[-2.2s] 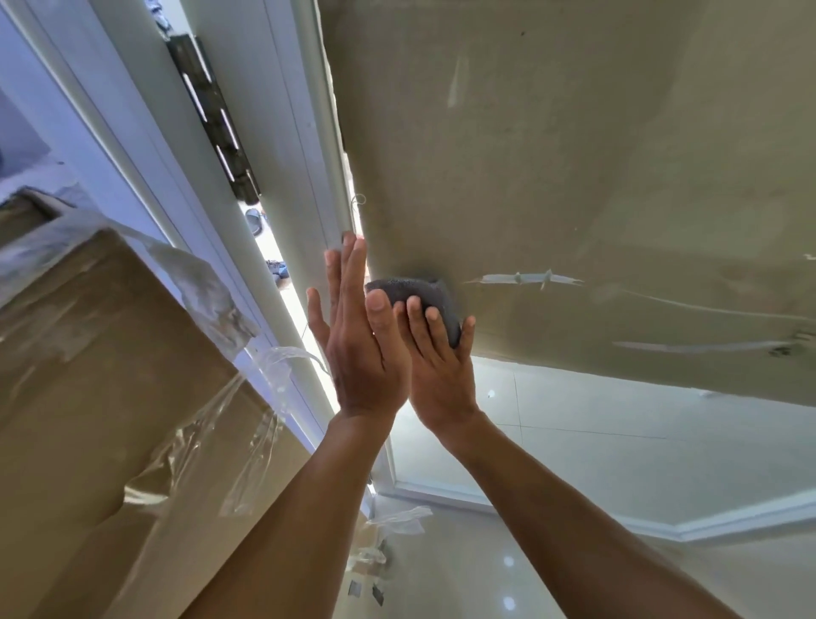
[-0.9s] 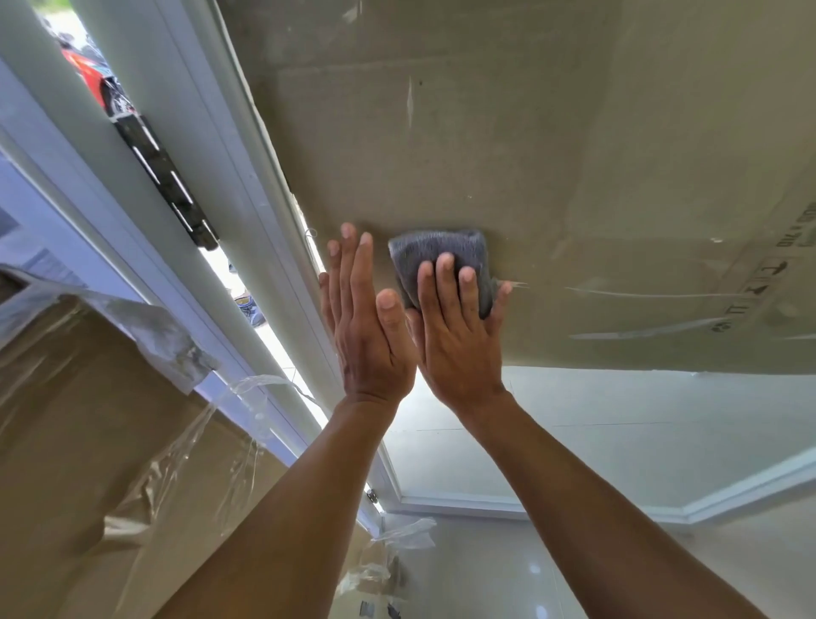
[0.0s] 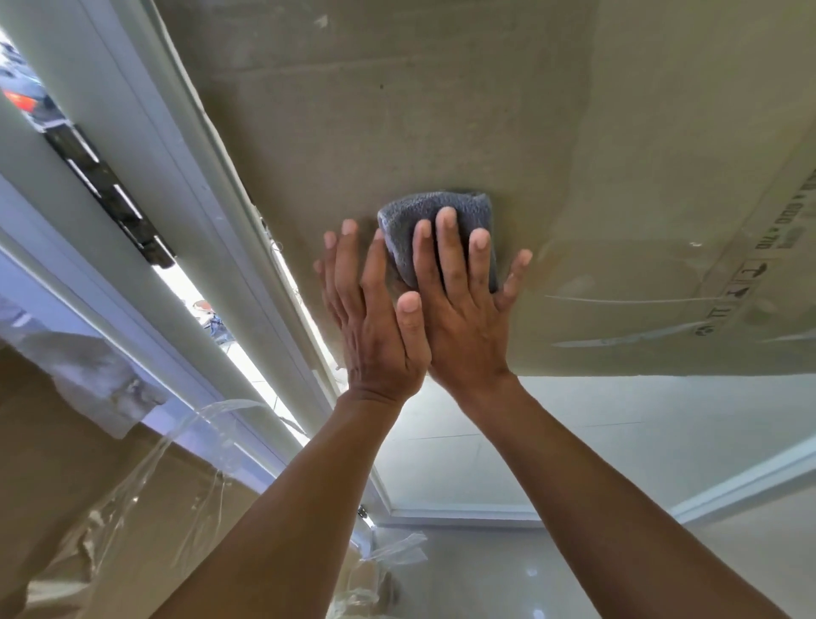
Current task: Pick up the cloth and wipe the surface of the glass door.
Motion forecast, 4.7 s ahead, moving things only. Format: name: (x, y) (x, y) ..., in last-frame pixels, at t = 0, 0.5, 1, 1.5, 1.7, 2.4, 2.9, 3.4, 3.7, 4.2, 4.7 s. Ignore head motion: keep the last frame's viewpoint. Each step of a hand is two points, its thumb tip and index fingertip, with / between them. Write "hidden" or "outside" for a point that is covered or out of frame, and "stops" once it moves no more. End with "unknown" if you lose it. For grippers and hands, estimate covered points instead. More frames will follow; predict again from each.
gray folded cloth: (437, 234) (454, 281) (472, 238) (476, 285) (431, 253) (469, 305) (547, 319) (558, 256) (619, 184) (591, 347) (637, 172)
left hand: (399, 280)/(374, 229) (395, 282)/(368, 227) (416, 280)/(390, 222) (389, 280)/(365, 227) (371, 281)/(348, 223) (421, 292)/(395, 242) (487, 284)/(463, 219) (521, 284)/(491, 221) (540, 261)/(511, 188) (557, 257)/(545, 194) (582, 242)/(557, 170)
right hand: (403, 291)/(429, 226) (416, 310)/(447, 266) (430, 276)/(470, 227) (441, 310)/(472, 269) (402, 286)/(418, 240) (471, 328)/(440, 304) (516, 338)/(549, 301) (505, 284)/(563, 236) (565, 219)/(649, 149) (556, 356)/(604, 326) (580, 206)/(655, 142)

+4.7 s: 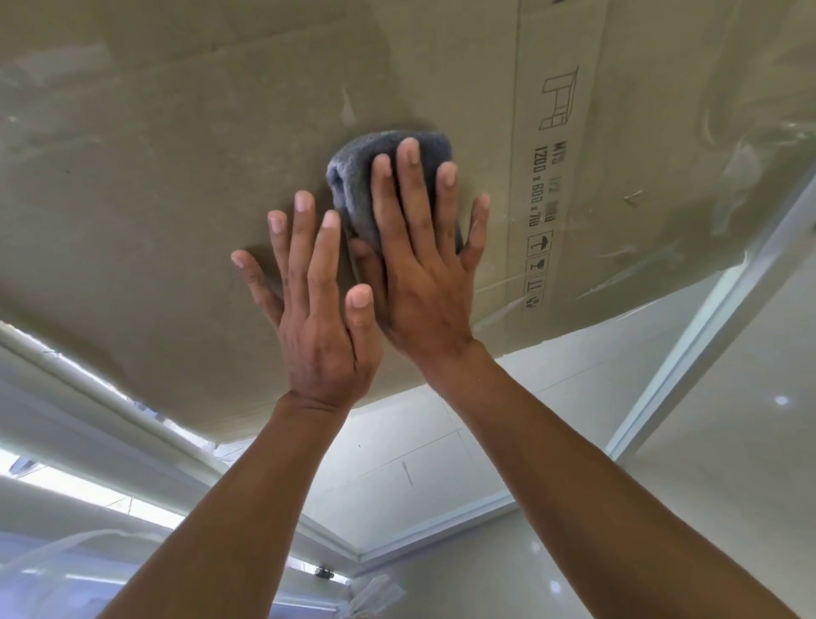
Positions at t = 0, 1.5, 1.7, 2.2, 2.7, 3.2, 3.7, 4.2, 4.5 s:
gray folded cloth: (391, 190) (461, 176) (490, 230) (490, 252) (561, 190) (546, 257) (575, 159) (578, 279) (594, 189)
left hand: (350, 270)/(314, 205) (411, 269)/(369, 220) (421, 273)/(384, 226) (432, 266)/(390, 221) (448, 262)/(401, 219) (489, 246)/(458, 194) (483, 245)/(480, 197) (516, 240)/(521, 188) (523, 242)/(524, 196)
right hand: (358, 231)/(392, 161) (434, 216)/(459, 154) (460, 261)/(497, 204) (457, 285)/(488, 235) (534, 220)/(575, 161) (514, 287)/(547, 239) (546, 198)/(580, 135) (557, 301)/(584, 262) (571, 218)/(601, 167)

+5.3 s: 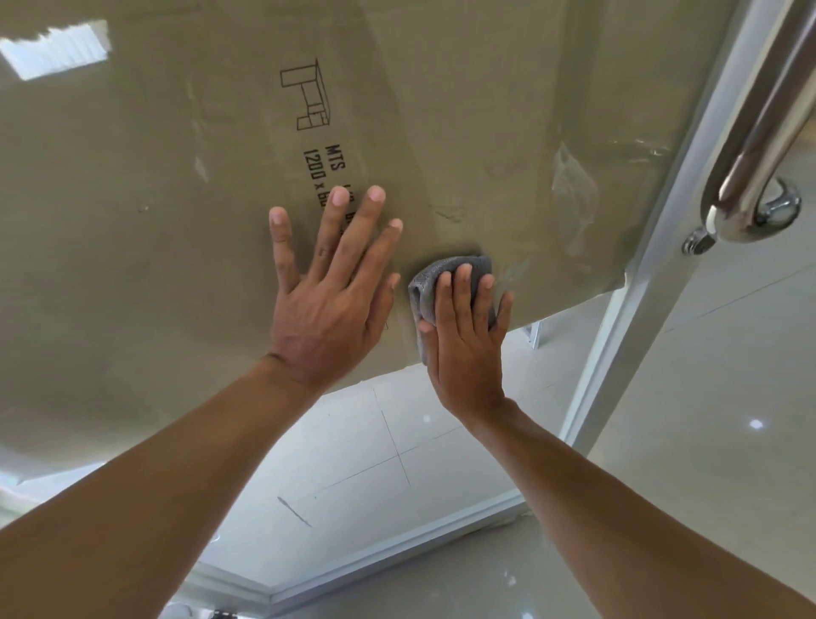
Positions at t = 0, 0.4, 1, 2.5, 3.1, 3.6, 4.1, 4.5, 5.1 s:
gray folded cloth: (451, 291) (460, 103) (492, 281) (525, 96) (572, 206) (570, 197) (620, 167) (594, 288) (640, 126)
left hand: (386, 259)/(381, 207) (389, 253)/(383, 193) (413, 255)/(393, 194) (458, 211)/(454, 164) (487, 217)/(479, 161) (497, 235)/(498, 176) (522, 231)/(523, 170) (520, 237)/(520, 177) (490, 193)/(504, 128)
right hand: (430, 313)/(454, 270) (435, 146)/(456, 78) (469, 305)/(496, 260) (493, 135)/(523, 64) (547, 229)/(602, 178) (546, 221)/(573, 172) (600, 188)/(652, 140) (581, 295)/(628, 272) (620, 148)/(675, 95)

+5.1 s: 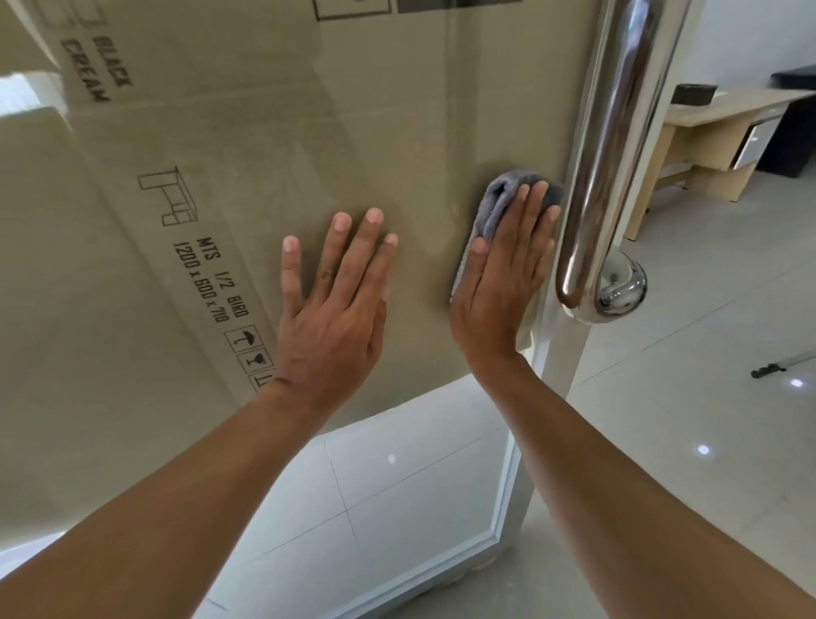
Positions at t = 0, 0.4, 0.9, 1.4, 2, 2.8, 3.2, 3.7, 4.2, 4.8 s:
gray folded cloth: (507, 217) (414, 347) (461, 343) (376, 252) (511, 184) outside (142, 224) (23, 226) (196, 380) outside
left hand: (373, 276)/(376, 222) (351, 311)/(348, 265) (346, 317)/(343, 270) (312, 289)/(286, 228) (315, 175)/(300, 100) (87, 149)/(90, 89) outside/(26, 250) outside (51, 493)/(98, 484) outside
right hand: (492, 235)/(533, 193) (397, 370)/(401, 335) (444, 356)/(467, 323) (354, 282)/(380, 228) (513, 187)/(567, 151) (207, 50)/outside (153, 259)/(46, 227) (33, 257)/outside (207, 434)/(141, 439) outside

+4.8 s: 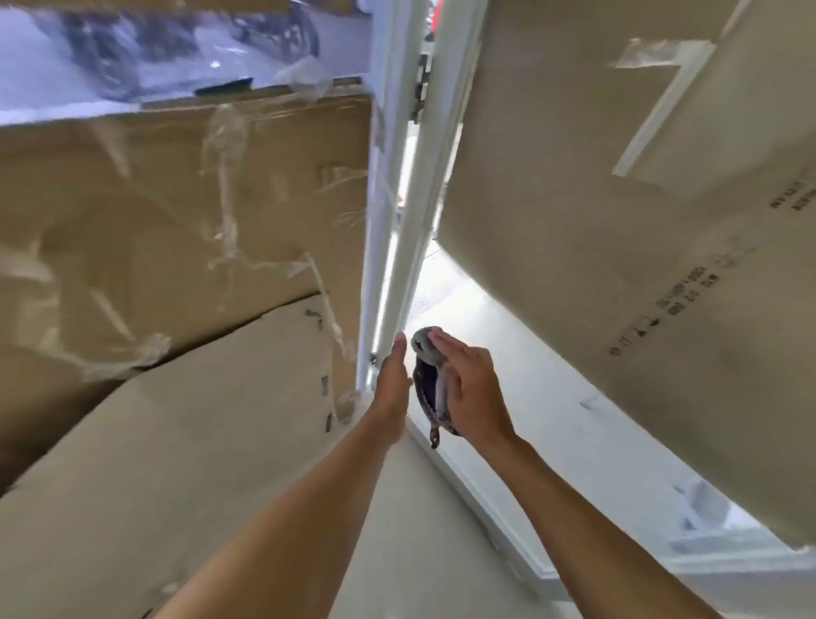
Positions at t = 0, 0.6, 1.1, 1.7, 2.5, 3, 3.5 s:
gray folded cloth: (431, 378) (259, 459) (225, 560) (188, 576) (215, 569) (222, 552) (220, 550)
left hand: (402, 332)/(427, 343) (238, 429)/(268, 425) (203, 538)/(214, 540) (164, 573)/(157, 578) (197, 562)/(203, 560) (223, 555)/(217, 553) (222, 561)/(210, 563)
right hand: (449, 350)/(427, 353) (248, 471)/(257, 423) (223, 542)/(207, 547) (200, 531)/(189, 544) (205, 559)/(214, 565) (227, 542)/(227, 543) (226, 553)/(230, 534)

